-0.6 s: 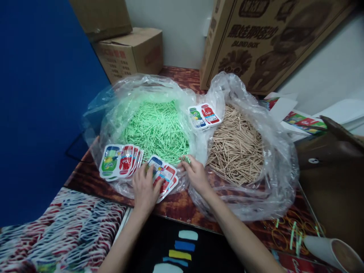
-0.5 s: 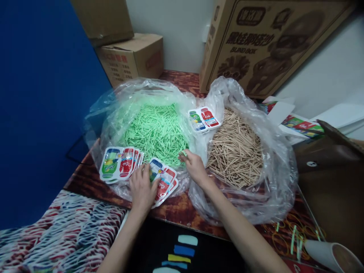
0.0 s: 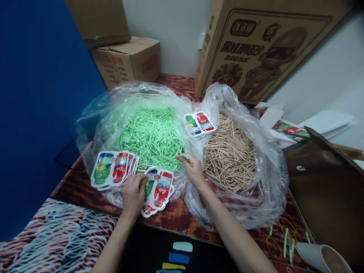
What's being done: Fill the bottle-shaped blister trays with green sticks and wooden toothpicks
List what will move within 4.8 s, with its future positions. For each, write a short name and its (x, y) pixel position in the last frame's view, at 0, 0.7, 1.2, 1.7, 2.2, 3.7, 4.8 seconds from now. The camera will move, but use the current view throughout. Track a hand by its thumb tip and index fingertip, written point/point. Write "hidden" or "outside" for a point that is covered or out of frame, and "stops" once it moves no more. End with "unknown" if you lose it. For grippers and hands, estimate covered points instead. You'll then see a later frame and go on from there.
green and red twin-bottle pack: (156, 188) (154, 185) (162, 194) (186, 206) (184, 203) (189, 198) (190, 198)
small bunch of green sticks: (186, 158) (186, 177) (191, 178) (202, 167) (195, 175) hidden hidden
left hand: (146, 179)/(147, 179) (147, 176)/(148, 179) (155, 183)/(159, 181) (181, 190)/(185, 192) (180, 186)/(182, 188) (186, 200)/(185, 202) (195, 197)/(192, 200)
right hand: (179, 158)/(176, 159) (180, 176)/(173, 174) (185, 176)/(179, 174) (202, 157)/(199, 162) (191, 176)/(186, 175) (198, 196)/(191, 193) (220, 170)/(227, 168)

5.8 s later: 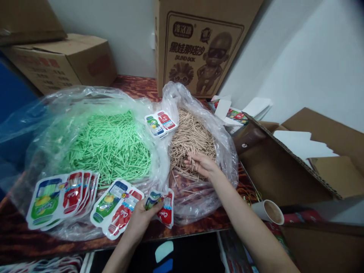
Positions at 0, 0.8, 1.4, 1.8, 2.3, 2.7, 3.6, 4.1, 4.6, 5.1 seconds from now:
small bunch of wooden toothpicks: (192, 163) (180, 177) (180, 183) (180, 185) (179, 184) (179, 184) (179, 188) (180, 192) (183, 191) (186, 184)
left hand: (164, 203)/(162, 206) (163, 201)/(160, 204) (159, 202)/(157, 203) (158, 202)/(156, 204) (156, 202)/(155, 203) (158, 203)/(156, 205) (159, 203)/(157, 206) (158, 205)/(155, 209) (155, 206)/(153, 209) (163, 205)/(162, 206)
right hand: (188, 155)/(190, 156) (182, 172)/(181, 172) (174, 182)/(171, 185) (173, 183)/(170, 186) (173, 183)/(169, 186) (173, 183)/(169, 186) (174, 187)/(170, 189) (175, 190)/(170, 193) (180, 187)/(176, 188) (189, 173)/(186, 175)

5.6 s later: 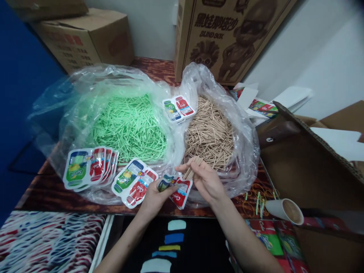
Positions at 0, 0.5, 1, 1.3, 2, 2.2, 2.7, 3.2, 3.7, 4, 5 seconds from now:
green and red twin-bottle pack: (174, 189) (168, 181) (138, 184) (84, 171) stops
small bunch of green sticks: hidden hidden hidden hidden hidden hidden (159, 146) (163, 134) (157, 141) (159, 145) (159, 155)
left hand: (177, 187)/(174, 187) (167, 180)/(168, 180) (134, 181)/(133, 179) (82, 168)/(78, 166) (101, 169)/(89, 159) (146, 175)/(149, 169) (156, 180)/(161, 174) (156, 175)/(160, 168) (151, 137)/(153, 137) (150, 132)/(150, 128) (156, 136)/(157, 129)
right hand: (191, 163)/(189, 165) (187, 172)/(181, 166) (167, 161)/(160, 162) (169, 152)/(161, 147) (157, 155)/(160, 149) (153, 153)/(158, 150) (156, 149)/(158, 148) (161, 128)/(162, 131) (150, 138)/(155, 141) (150, 141)/(154, 144) (148, 148)/(154, 151)

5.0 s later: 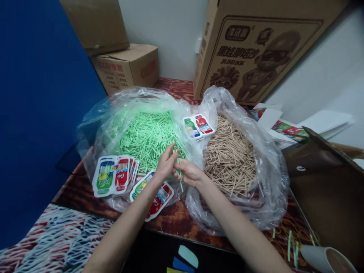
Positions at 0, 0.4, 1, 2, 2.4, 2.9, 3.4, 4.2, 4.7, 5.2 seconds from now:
green and red twin-bottle pack: (151, 196) (151, 196) (151, 196) (152, 193) (153, 194) (153, 194) (150, 191) (159, 199) (174, 211) (180, 214)
small bunch of green sticks: (179, 171) (180, 153) (186, 164) (180, 190) (182, 202) (182, 203) (182, 200) (181, 159) (186, 169) (186, 180)
left hand: (177, 152)/(178, 145) (169, 160)/(166, 152) (168, 177)/(169, 170) (153, 186)/(155, 184) (151, 184)/(149, 174) (148, 181)/(149, 183) (143, 181)/(148, 173) (152, 188)/(156, 186) (172, 191)/(173, 196) (174, 191)/(178, 192)
right hand: (170, 163)/(174, 166) (172, 150)/(175, 151) (180, 161)/(181, 165) (174, 193)/(173, 194) (177, 200)/(173, 203) (177, 200)/(172, 205) (178, 198)/(174, 201) (180, 163)/(179, 167) (186, 157)/(186, 162) (181, 183)/(177, 179)

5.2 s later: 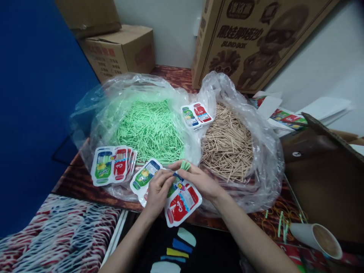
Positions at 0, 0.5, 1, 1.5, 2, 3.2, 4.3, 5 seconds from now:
green and red twin-bottle pack: (179, 199) (182, 182) (186, 189) (187, 183) (185, 188) (188, 199) (188, 201) (193, 182)
small bunch of green sticks: (184, 167) (179, 173) hidden hidden hidden hidden hidden hidden
small bunch of wooden toothpicks: hidden hidden hidden hidden hidden (230, 173) (221, 164) (230, 173)
left hand: (173, 177)/(176, 178) (174, 174)/(175, 175) (176, 183)/(175, 181) (183, 184)/(185, 185) (189, 189)/(185, 193) (194, 197)/(194, 194) (193, 198)/(195, 192) (200, 183)/(201, 176)
right hand: (179, 169)/(175, 166) (185, 177)/(179, 175) (189, 182)/(180, 178) (195, 181)/(200, 190) (211, 183)/(209, 189) (236, 172)/(231, 172) (225, 166)/(222, 166) (225, 161)/(227, 165)

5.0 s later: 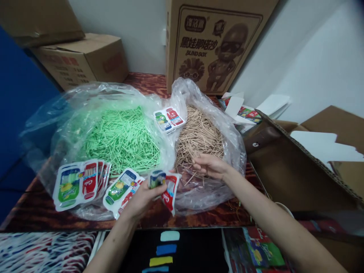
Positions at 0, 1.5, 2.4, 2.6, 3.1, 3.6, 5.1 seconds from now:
green and red twin-bottle pack: (164, 187) (147, 184) (162, 198) (162, 198) (155, 195) (144, 188) (143, 183)
small bunch of wooden toothpicks: (198, 171) (184, 177) (186, 185) (184, 175) (183, 184) (180, 186) (191, 177)
left hand: (169, 187)/(172, 179) (152, 181)/(152, 175) (167, 197)/(166, 195) (167, 197)/(167, 195) (159, 195)/(158, 193) (148, 189)/(146, 186) (146, 183)/(145, 180)
right hand: (193, 160)/(196, 163) (184, 177)/(184, 181) (182, 178)/(181, 175) (182, 173)/(182, 174) (178, 182)/(174, 185) (175, 183)/(171, 187) (199, 181)/(193, 182)

